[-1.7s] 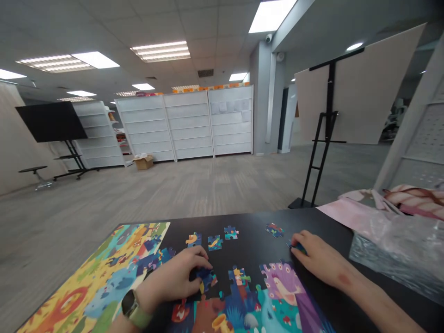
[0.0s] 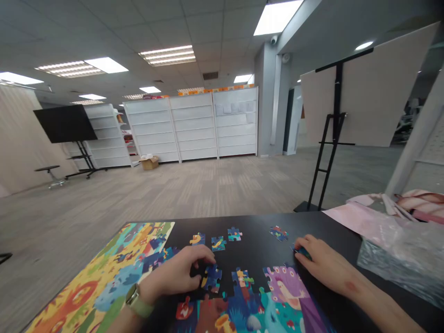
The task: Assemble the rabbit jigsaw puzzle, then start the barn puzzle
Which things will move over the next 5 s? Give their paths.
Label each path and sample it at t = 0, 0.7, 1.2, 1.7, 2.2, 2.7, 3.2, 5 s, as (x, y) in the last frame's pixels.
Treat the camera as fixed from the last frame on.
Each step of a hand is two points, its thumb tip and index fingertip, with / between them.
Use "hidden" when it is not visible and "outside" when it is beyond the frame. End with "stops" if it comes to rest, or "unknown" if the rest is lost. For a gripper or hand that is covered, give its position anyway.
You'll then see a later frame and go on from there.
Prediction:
navy puzzle piece with small yellow marks: (212, 278) (211, 276) (210, 281) (210, 284) (206, 279) (203, 271) stops
puzzle piece with orange arch: (198, 240) (198, 240) (198, 240) (198, 240) (198, 240) (198, 240) (196, 244) (216, 262)
left hand: (195, 280)/(216, 266) (203, 274)/(213, 268) (202, 277)/(215, 273) (200, 285)/(215, 279) (200, 279)/(208, 269) (179, 237)/(183, 238) (194, 250)/(202, 235) (169, 240)/(177, 228)

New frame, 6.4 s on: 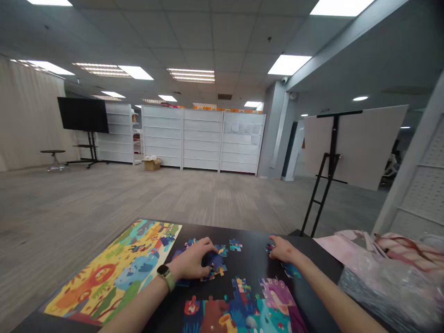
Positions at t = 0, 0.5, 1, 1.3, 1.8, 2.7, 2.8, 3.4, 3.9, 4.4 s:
navy puzzle piece with small yellow marks: (209, 271) (209, 271) (209, 271) (209, 271) (209, 271) (202, 268) (202, 267) (205, 263) (214, 278) (214, 281)
multicolored blue puzzle piece: (271, 246) (211, 288) (207, 287) (207, 286) (207, 281) stops
dark indigo puzzle piece: (208, 258) (199, 260) (199, 259) (200, 259) (204, 251) (199, 236) stops
left hand: (207, 271)/(219, 256) (206, 275)/(210, 255) (206, 275)/(209, 254) (205, 276)/(209, 254) (207, 255)/(210, 252) (202, 237)/(204, 232) stops
right hand: (264, 244)/(265, 239) (209, 280)/(215, 279) (213, 282)/(214, 278) (214, 283)/(212, 279) (226, 262)/(219, 264) (207, 273)/(203, 265) (209, 273)/(205, 264) (213, 272)/(207, 263) (225, 286)/(214, 272) (233, 281)/(217, 275)

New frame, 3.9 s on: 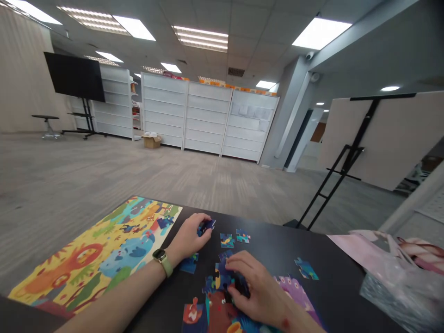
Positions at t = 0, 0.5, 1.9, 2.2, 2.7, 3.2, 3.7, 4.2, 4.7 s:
navy puzzle piece with small yellow marks: (223, 279) (223, 283) (230, 281) (230, 280) (237, 276) stops
puzzle piece with orange arch: (226, 260) (229, 264) (229, 264) (231, 264) (237, 254) stops
dark indigo puzzle piece: (207, 226) (206, 226) (210, 231) (213, 235) (213, 239) (213, 243) stops
purple puzzle piece with red patch: hidden hidden hidden hidden (180, 244) (180, 244) (185, 240) (187, 255) hidden
left hand: (210, 229)/(212, 222) (210, 229)/(212, 222) (210, 235)/(215, 227) (212, 240)/(218, 231) (220, 267)/(228, 260) (228, 291)/(239, 290) (183, 235)/(192, 235) (182, 282)/(189, 259) (191, 285)/(202, 259)
right hand: (236, 288)/(222, 270) (245, 282)/(225, 272) (236, 297)/(228, 284) (239, 287)/(230, 278) (252, 265)/(235, 251) (261, 263)/(243, 247) (256, 258)/(244, 246) stops

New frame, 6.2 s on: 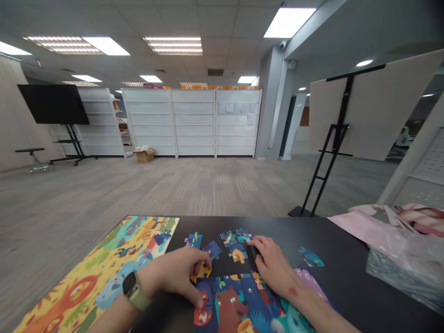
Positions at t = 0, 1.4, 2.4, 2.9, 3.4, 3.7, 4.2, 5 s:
blue edge puzzle piece with green leaves: (201, 270) hidden (194, 265) (193, 266) (195, 255) (199, 257) (204, 266) (204, 268)
left hand: (202, 307)/(210, 274) (209, 307)/(215, 285) (185, 265)/(198, 255) (184, 276)/(195, 264) (189, 250)/(202, 248) (194, 255)/(207, 244) (202, 261)/(201, 259) (202, 264)/(201, 264)

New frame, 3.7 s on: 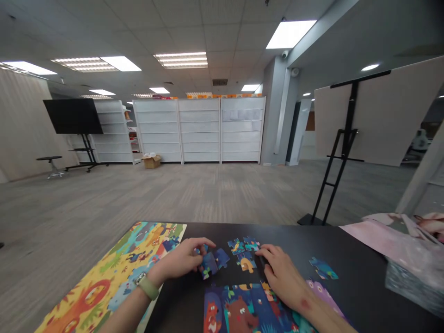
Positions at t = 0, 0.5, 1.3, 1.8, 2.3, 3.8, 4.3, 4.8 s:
puzzle piece with orange arch: (246, 263) (246, 263) (246, 263) (246, 263) (246, 263) (251, 269) (274, 259) (307, 242)
blue edge puzzle piece with green leaves: (208, 265) (213, 274) (213, 276) (202, 261) (197, 275) stops
left hand: (202, 262)/(215, 251) (210, 269)/(209, 267) (210, 272)/(209, 272) (200, 255)/(196, 255) (200, 255)/(205, 237) (242, 323)/(250, 289) outside/(250, 295) (212, 261)/(219, 251)
right hand: (271, 266)/(256, 257) (270, 267)/(256, 257) (270, 267)/(255, 257) (272, 269)/(256, 257) (274, 269)/(256, 254) (263, 275)/(252, 270) (285, 256)/(279, 251) (320, 248)/(313, 241)

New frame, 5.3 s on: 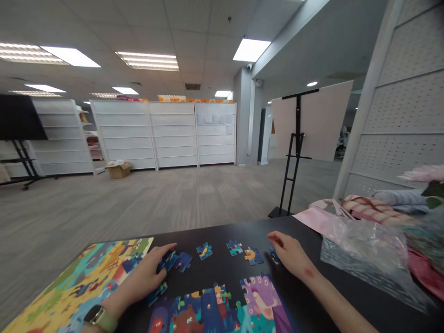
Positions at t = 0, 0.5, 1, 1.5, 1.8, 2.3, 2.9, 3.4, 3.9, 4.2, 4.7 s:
teal and pink puzzle piece: (234, 248) (234, 248) (234, 248) (234, 248) (234, 248) (234, 248) (233, 248) (239, 269) (236, 277) (232, 288) (233, 288)
blue edge puzzle piece with green leaves: (157, 293) (157, 293) (157, 293) (157, 293) (157, 285) (154, 280) hidden hidden hidden hidden hidden
blue and turquoise puzzle piece: (274, 256) (274, 256) (276, 254) (269, 249) (268, 249) (267, 250) hidden hidden (266, 250) (266, 250) hidden
left hand: (159, 272)/(175, 246) (181, 269)/(188, 254) (185, 269)/(188, 255) (163, 249)/(161, 254) (149, 304)/(152, 280) (157, 279)/(153, 272) (182, 269)/(186, 264) (182, 271)/(188, 266) (182, 272)/(190, 269) (182, 272)/(191, 269) (179, 264)/(184, 262)
right hand: (273, 240)/(266, 239) (290, 249)/(274, 241) (279, 264)/(271, 248) (271, 252)/(265, 242) (272, 250)/(264, 239) (272, 253)/(262, 245) (238, 251)/(230, 247) (248, 263)/(237, 255) (240, 271)/(239, 270) (241, 287)/(238, 283) (244, 226)/(241, 228)

